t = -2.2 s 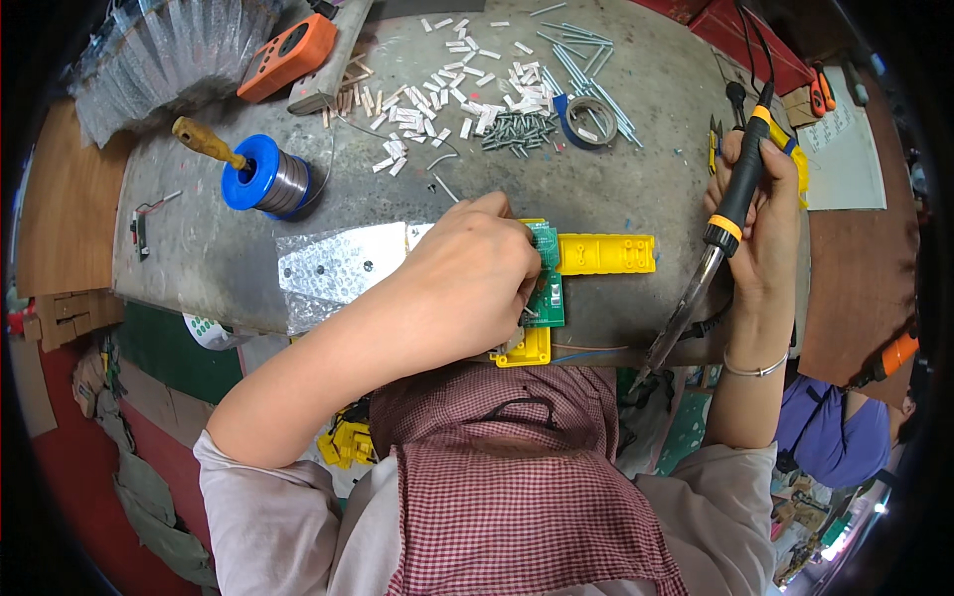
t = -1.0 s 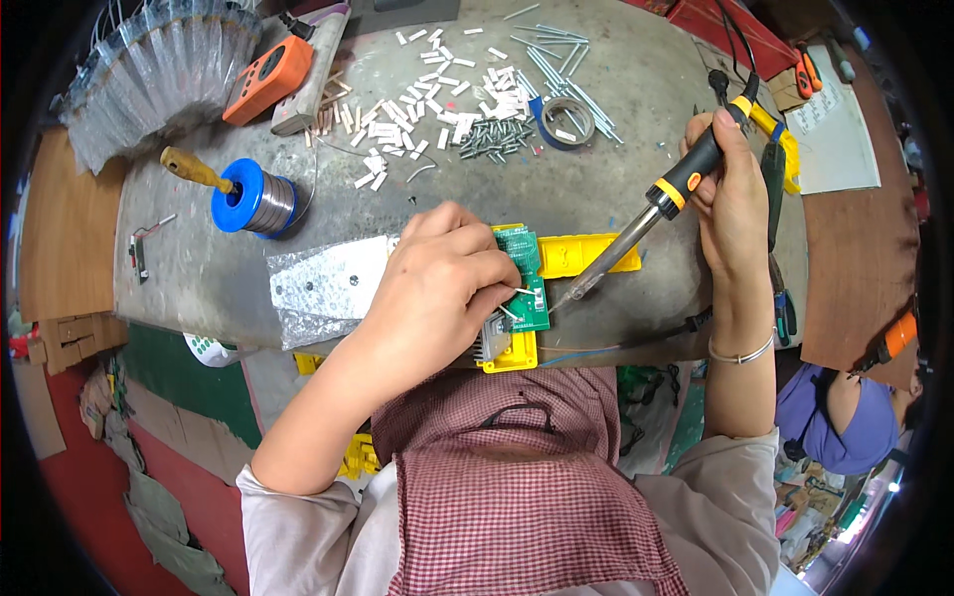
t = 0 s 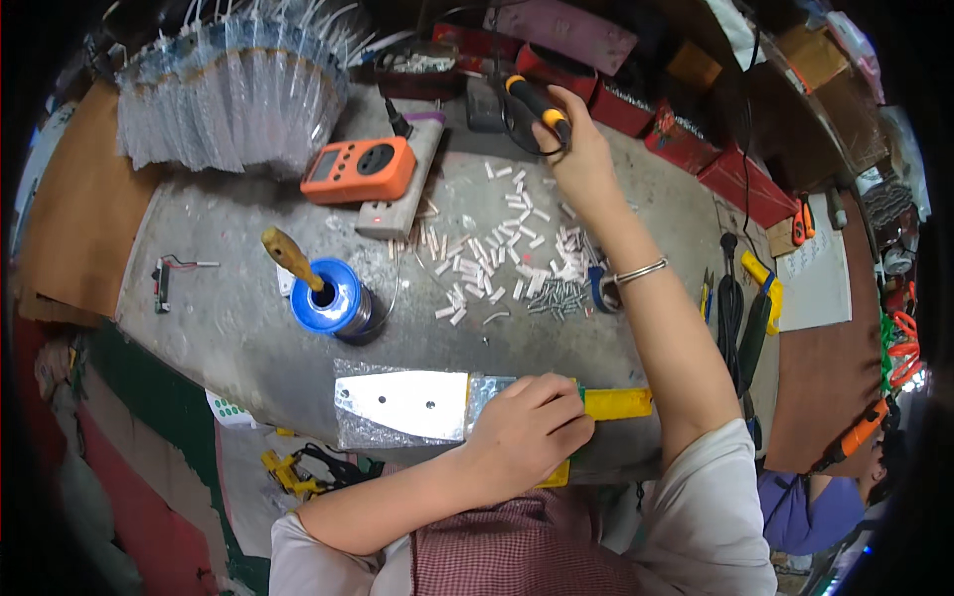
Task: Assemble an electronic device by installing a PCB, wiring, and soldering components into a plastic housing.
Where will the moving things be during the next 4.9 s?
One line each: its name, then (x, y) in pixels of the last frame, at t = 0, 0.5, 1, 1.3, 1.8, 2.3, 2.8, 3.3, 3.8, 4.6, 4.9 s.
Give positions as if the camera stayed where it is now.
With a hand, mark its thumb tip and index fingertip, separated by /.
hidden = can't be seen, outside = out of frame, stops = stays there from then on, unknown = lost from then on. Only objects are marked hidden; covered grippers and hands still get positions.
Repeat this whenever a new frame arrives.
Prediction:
black and yellow soldering iron: (519, 89) (510, 113) stops
short white wire piece: (496, 316) (496, 316) (496, 316) (496, 316) (496, 316) (496, 316) (490, 320) (603, 379) (631, 400) (634, 332) (615, 339)
left hand: (579, 435)/(585, 425) (558, 411)/(565, 397) (562, 404)/(560, 397) (559, 403)/(562, 395) (548, 408)/(555, 401) (565, 397)/(566, 392) (573, 426)/(582, 415) (578, 380)/(593, 358) (601, 399)/(614, 389) (609, 341)/(615, 329) (606, 337)/(599, 342)
right hand: (538, 130)/(552, 107) (602, 376)/(590, 362) (590, 403)/(592, 394) (583, 403)/(591, 392) (574, 400)/(580, 389) (687, 317)/(702, 319) (508, 318)/(511, 311) (609, 380)/(615, 367) (632, 406)/(643, 393) (652, 326)/(650, 313) (647, 332)/(644, 321)

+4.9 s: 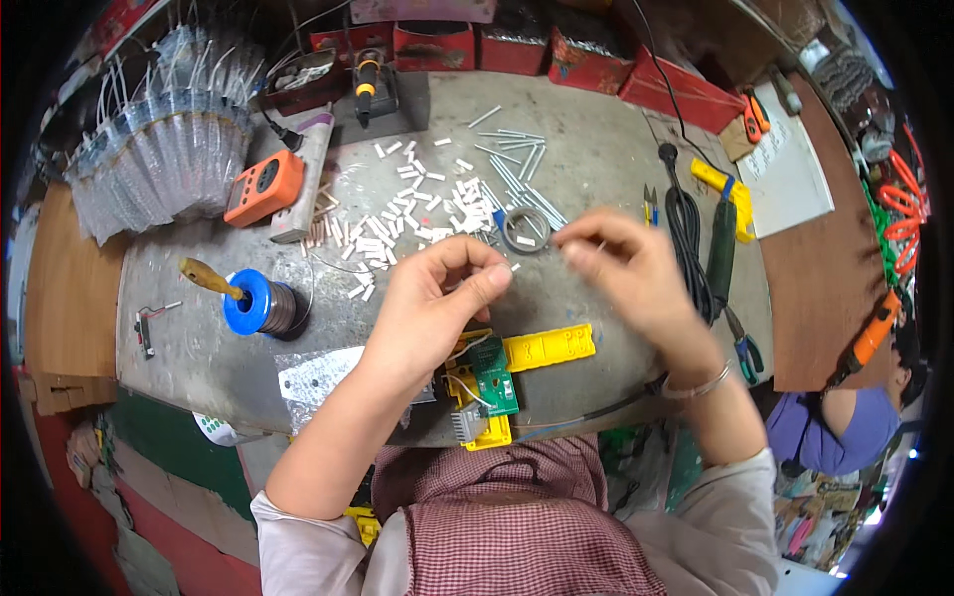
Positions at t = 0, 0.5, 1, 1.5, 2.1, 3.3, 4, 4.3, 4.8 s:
black and yellow soldering iron: (365, 80) (365, 80) (365, 80) (365, 80) (365, 80) (365, 80) (365, 80) (380, 72) (591, 225)
short white wire piece: (513, 268) (524, 295) (500, 331) (503, 331) (500, 335) (498, 342) (513, 330) stops
strand of solder wire: (310, 265) (310, 265) (310, 265) (310, 265) (310, 265) (310, 265) (316, 273) (318, 278) (321, 310)
left hand: (505, 269)/(505, 276) (463, 347)/(459, 318) (484, 342)/(480, 337) (486, 341)/(483, 330) (479, 345)/(476, 337) (483, 352)/(484, 342) (388, 285)/(387, 258) (396, 292)/(395, 288) (444, 319)/(445, 309)
right hand: (566, 256)/(563, 245) (534, 294)/(532, 285) (508, 339)/(504, 329) (510, 331)/(511, 327) (511, 347)/(506, 323) (514, 354)/(510, 338) (484, 155)/(474, 118) (375, 90)/(363, 57) (635, 160)/(627, 166)

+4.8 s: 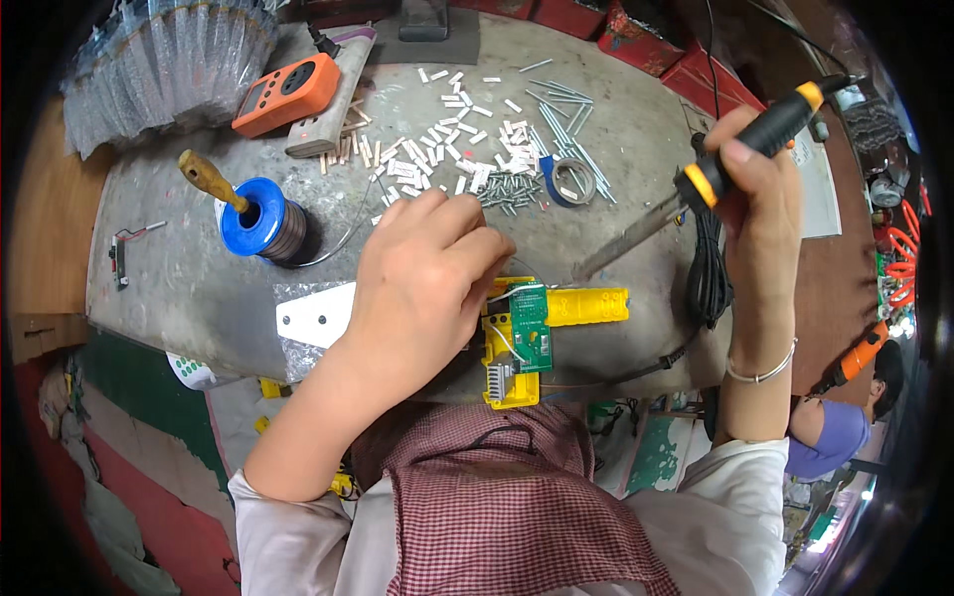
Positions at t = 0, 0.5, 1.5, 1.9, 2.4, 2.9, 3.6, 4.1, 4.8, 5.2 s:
black and yellow soldering iron: (699, 185) (678, 205) (677, 209) (706, 183) outside outside stops
roll of blue tape: (569, 180) (569, 180) (569, 180) (569, 180) (569, 180) (569, 180) (569, 180) (595, 195) (573, 159) (579, 155)
blue and yellow snips: hidden hidden hidden hidden hidden hidden (666, 182) (647, 221) (603, 183) (612, 184)
strand of solder wire: (350, 235) (353, 229) (320, 245) (309, 177) (317, 180) (326, 183) stops
left hand: (490, 262)/(497, 250) (493, 258)/(506, 248) (434, 252)/(450, 241) (357, 249)/(361, 238) (370, 280)/(372, 265) (419, 239)/(430, 215) (526, 166)/(533, 161) (565, 173)/(573, 166) (534, 167)/(539, 139) (543, 176)/(542, 146)
right hand: (728, 139)/(711, 143) (700, 166)/(690, 169) (698, 179)/(692, 182) (724, 154)/(714, 155) outside (582, 88)/(577, 72) (668, 207)/(683, 185) (633, 228)/(633, 207) (582, 194)/(589, 172) (586, 190)/(598, 173)

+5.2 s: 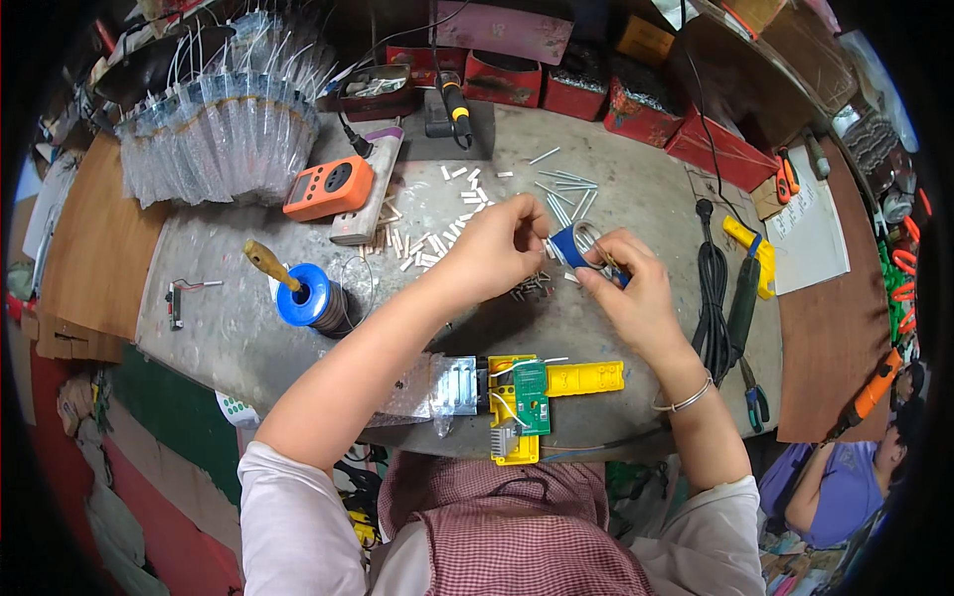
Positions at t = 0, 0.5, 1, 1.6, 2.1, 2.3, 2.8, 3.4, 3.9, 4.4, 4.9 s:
roll of blue tape: (577, 244) (595, 263) (604, 287) (611, 309) (568, 313) (576, 280) outside hidden hidden hidden hidden
blue and yellow snips: (610, 267) (629, 286) (653, 284) (646, 292) (584, 327) (607, 306) outside (665, 302) stops
small piece of blue tape: hidden hidden hidden (620, 280) (546, 227) (498, 241) (459, 291) (512, 351) (540, 346) (539, 348) (544, 358)
left hand: (547, 265)/(546, 238) (572, 260)/(573, 248) (584, 250)/(588, 243) (602, 273)/(616, 263) (530, 242)/(543, 224) (477, 262)/(488, 241) (438, 311)/(448, 291) (499, 356)/(501, 343) (530, 354)/(530, 343) (535, 361)/(530, 339) (532, 363)/(534, 348)
right hand: (584, 276)/(595, 259) (596, 296)/(605, 279) (634, 290)/(639, 281) (629, 299)/(635, 287) (572, 343)/(573, 316) (601, 311)/(593, 290) outside (592, 362)/(594, 324) (556, 357)/(556, 351) (557, 361)/(559, 356) (564, 366)/(568, 360)

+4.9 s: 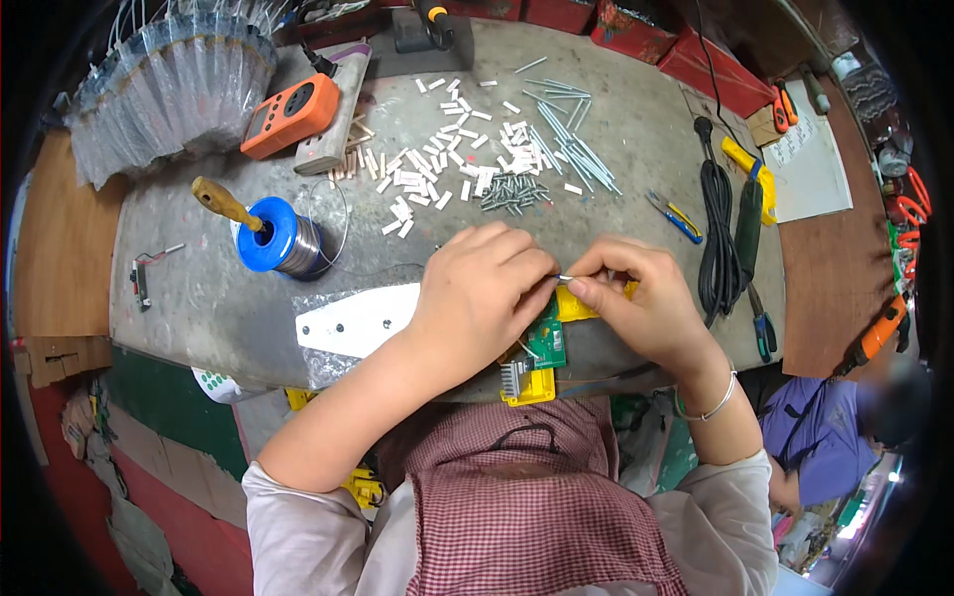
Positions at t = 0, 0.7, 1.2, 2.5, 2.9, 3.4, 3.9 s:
small piece of blue tape: (553, 279) (547, 291) (546, 305) hidden hidden hidden hidden
short white wire piece: (566, 279) (566, 291) (568, 300) (567, 270) (572, 263) (565, 266) (561, 254)
left hand: (538, 286)/(541, 267) (542, 300)/(535, 283) (544, 312)/(528, 301) (555, 280)/(551, 271) (553, 273)/(550, 265) (554, 272)/(552, 266) (549, 265)/(546, 262)
right hand: (575, 287)/(580, 280) (575, 299)/(583, 292) (584, 306)/(583, 297) (626, 208)/(634, 203) (584, 276)/(583, 258) (577, 273)/(588, 264) (640, 191)/(650, 186)

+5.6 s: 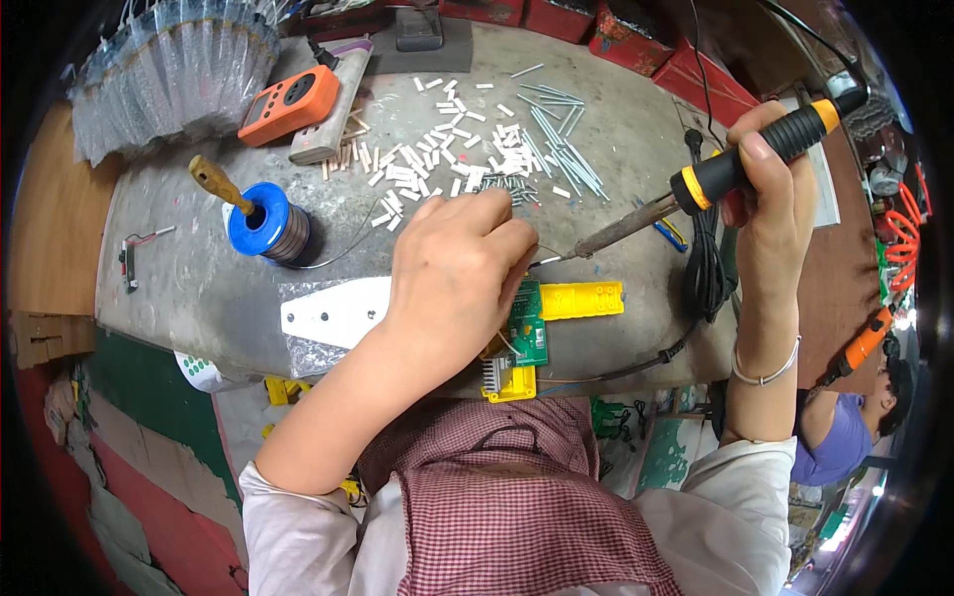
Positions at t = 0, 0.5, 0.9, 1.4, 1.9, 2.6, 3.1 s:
black and yellow soldering iron: (692, 189) (686, 183) (686, 187) (730, 189) (692, 250) (629, 245) (631, 247)
short white wire piece: (550, 259) (554, 255) (552, 257) (547, 257) (534, 348) (530, 339) (531, 339)
strand of solder wire: (361, 238) (356, 240) (355, 242) (336, 187) stops
left hand: (519, 253)/(523, 243) (529, 254)/(530, 244) (530, 257)/(530, 247) (437, 259)/(424, 228) (515, 345)/(523, 336) stops
right hand: (745, 132)/(732, 135) (743, 131)/(730, 136) (738, 137)/(728, 144) (786, 140)/(763, 143) (735, 195)/(715, 200) (652, 190)/(641, 206) (652, 193)/(645, 206)

